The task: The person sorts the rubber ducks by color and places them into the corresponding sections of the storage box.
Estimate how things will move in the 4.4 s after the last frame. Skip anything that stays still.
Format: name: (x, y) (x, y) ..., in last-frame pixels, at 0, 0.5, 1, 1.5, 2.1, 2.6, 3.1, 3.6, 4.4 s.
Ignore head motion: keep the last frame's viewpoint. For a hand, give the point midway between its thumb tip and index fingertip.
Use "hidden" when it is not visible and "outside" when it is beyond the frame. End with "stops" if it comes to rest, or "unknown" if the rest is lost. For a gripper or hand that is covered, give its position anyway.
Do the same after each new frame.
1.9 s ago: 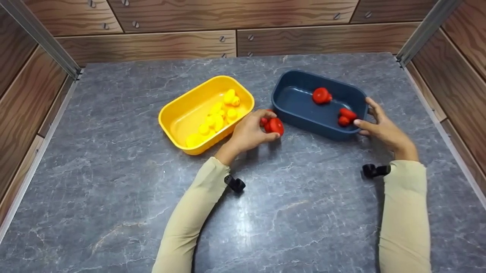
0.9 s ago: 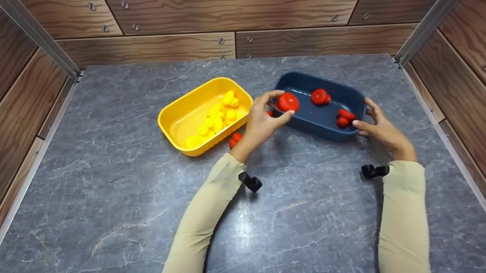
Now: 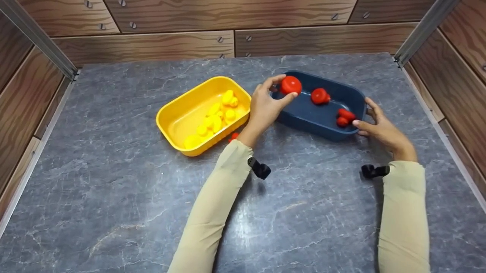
red rubber duck: (291, 86) (291, 86) (291, 108) (327, 114) stops
left hand: (297, 90) (298, 90) (298, 92) (293, 94) (280, 99) (276, 107) (275, 113) (275, 120) (272, 122)

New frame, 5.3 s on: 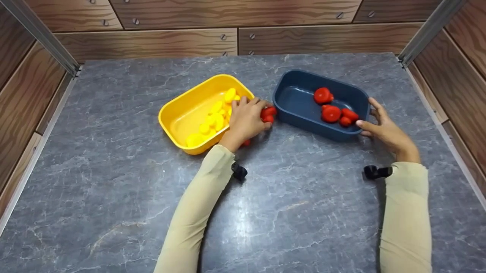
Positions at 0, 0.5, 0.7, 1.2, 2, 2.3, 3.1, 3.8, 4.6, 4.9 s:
red rubber duck: (268, 114) (268, 113) (269, 112) (269, 110) (277, 98) (285, 94) (292, 85) (293, 88) (292, 93) (292, 93)
left hand: (277, 119) (277, 118) (278, 117) (278, 114) (284, 104) (292, 99) (299, 92) (298, 94) (294, 97) (284, 99)

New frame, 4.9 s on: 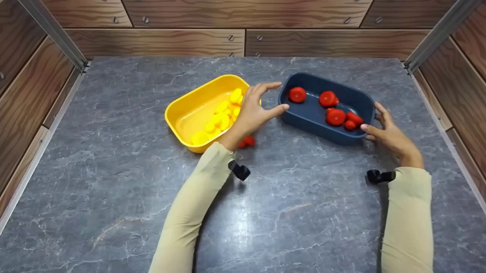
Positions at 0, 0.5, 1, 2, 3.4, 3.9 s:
left hand: (290, 101) (276, 111) (266, 129) (258, 143) (250, 143) (256, 144)

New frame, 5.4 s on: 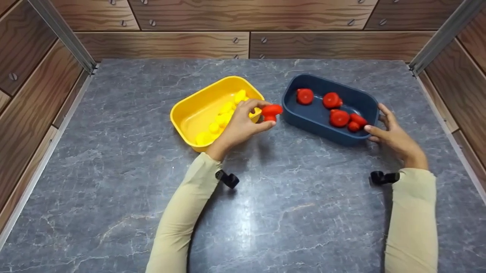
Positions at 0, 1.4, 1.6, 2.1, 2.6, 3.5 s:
red rubber duck: (271, 112) (304, 98) (304, 97) (305, 95) (308, 97) (306, 112)
left hand: (279, 119) (308, 106) (309, 105) (309, 103) (312, 104) (306, 108)

